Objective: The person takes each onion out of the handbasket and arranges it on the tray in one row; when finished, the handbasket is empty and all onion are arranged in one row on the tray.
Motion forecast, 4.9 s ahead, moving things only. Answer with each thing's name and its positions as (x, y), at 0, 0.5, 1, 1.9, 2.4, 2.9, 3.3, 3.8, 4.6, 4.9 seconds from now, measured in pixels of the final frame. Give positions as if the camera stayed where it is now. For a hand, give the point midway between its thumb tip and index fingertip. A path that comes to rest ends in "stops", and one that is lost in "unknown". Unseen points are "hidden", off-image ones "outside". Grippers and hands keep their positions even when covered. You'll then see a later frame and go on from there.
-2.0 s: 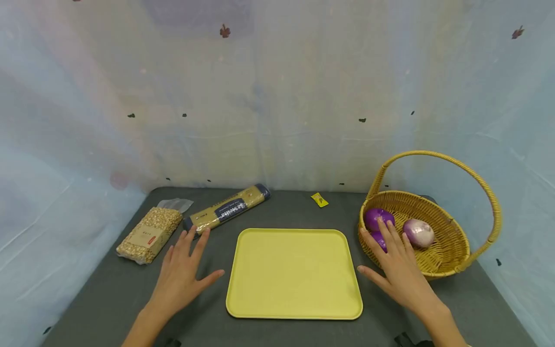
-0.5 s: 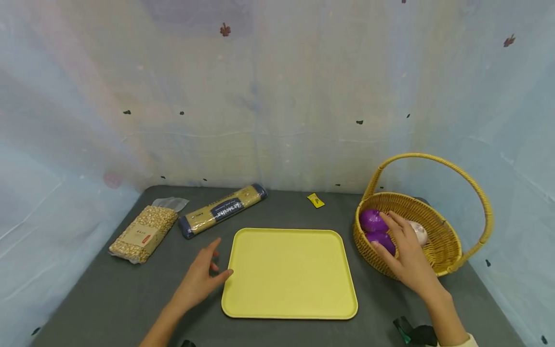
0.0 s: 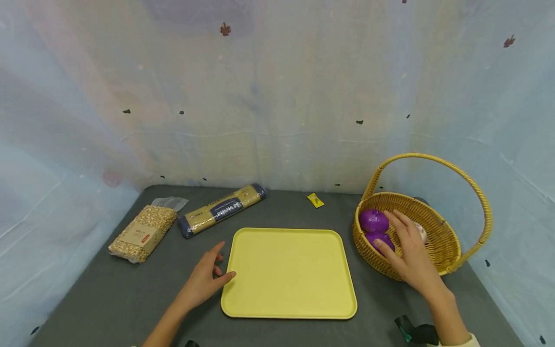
right hand: (378, 230) (381, 227) (382, 223) (384, 217) (387, 212) (388, 207) (390, 202) (391, 200) (398, 195) (403, 193)

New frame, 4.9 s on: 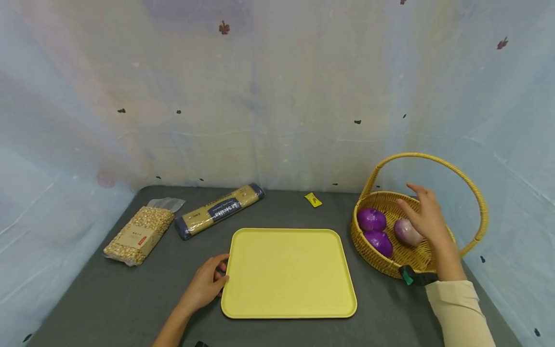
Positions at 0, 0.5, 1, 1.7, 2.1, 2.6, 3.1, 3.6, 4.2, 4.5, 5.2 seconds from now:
pale purple and white onion: (408, 231) (408, 231) (408, 231) (408, 231) (408, 231) (408, 231) (408, 231) (408, 229) (408, 225) (404, 215) (398, 208)
right hand: (401, 192) (409, 190) (410, 192) (405, 200) (402, 205) (399, 212) (397, 219) (395, 225) (394, 220) (390, 210) (383, 204)

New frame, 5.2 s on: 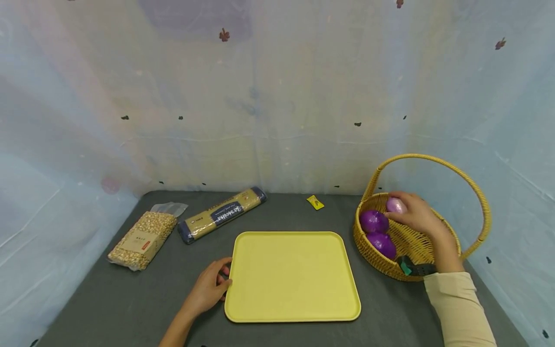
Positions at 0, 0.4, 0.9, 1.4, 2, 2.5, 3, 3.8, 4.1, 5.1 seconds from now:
pale purple and white onion: (400, 209) (391, 206) (379, 205) (366, 201) (356, 200) (348, 200) (338, 205) (316, 214) (308, 218) (288, 228)
right hand: (385, 205) (378, 203) (366, 203) (352, 199) (342, 199) (333, 201) (323, 205) (302, 216) (294, 220) (273, 232)

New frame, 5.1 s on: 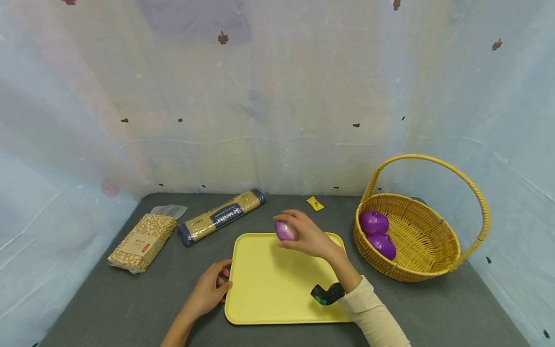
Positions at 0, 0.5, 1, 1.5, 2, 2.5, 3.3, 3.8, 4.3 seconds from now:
pale purple and white onion: (288, 229) (279, 235) (272, 242) (268, 246) (264, 251) (261, 253) (258, 252) stops
right hand: (273, 234) (265, 239) (258, 246) (255, 249) (251, 255) (247, 257) (243, 255) (241, 253) (239, 250)

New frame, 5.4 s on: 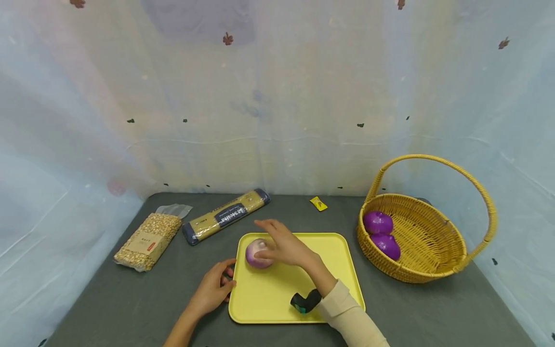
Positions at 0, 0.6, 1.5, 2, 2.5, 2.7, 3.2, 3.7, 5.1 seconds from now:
right hand: (251, 240) (267, 227) (284, 219) (296, 214) (310, 213) (317, 210) (328, 208) (338, 204) (365, 194)

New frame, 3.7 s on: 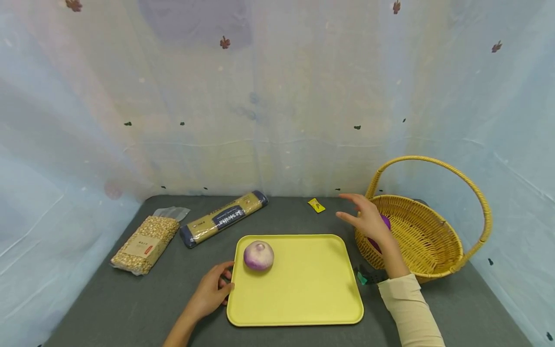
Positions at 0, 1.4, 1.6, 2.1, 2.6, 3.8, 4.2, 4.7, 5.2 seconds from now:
right hand: (335, 205) (362, 196) (366, 195) (373, 194) (378, 194) (384, 198) (383, 199) (382, 201) (381, 204)

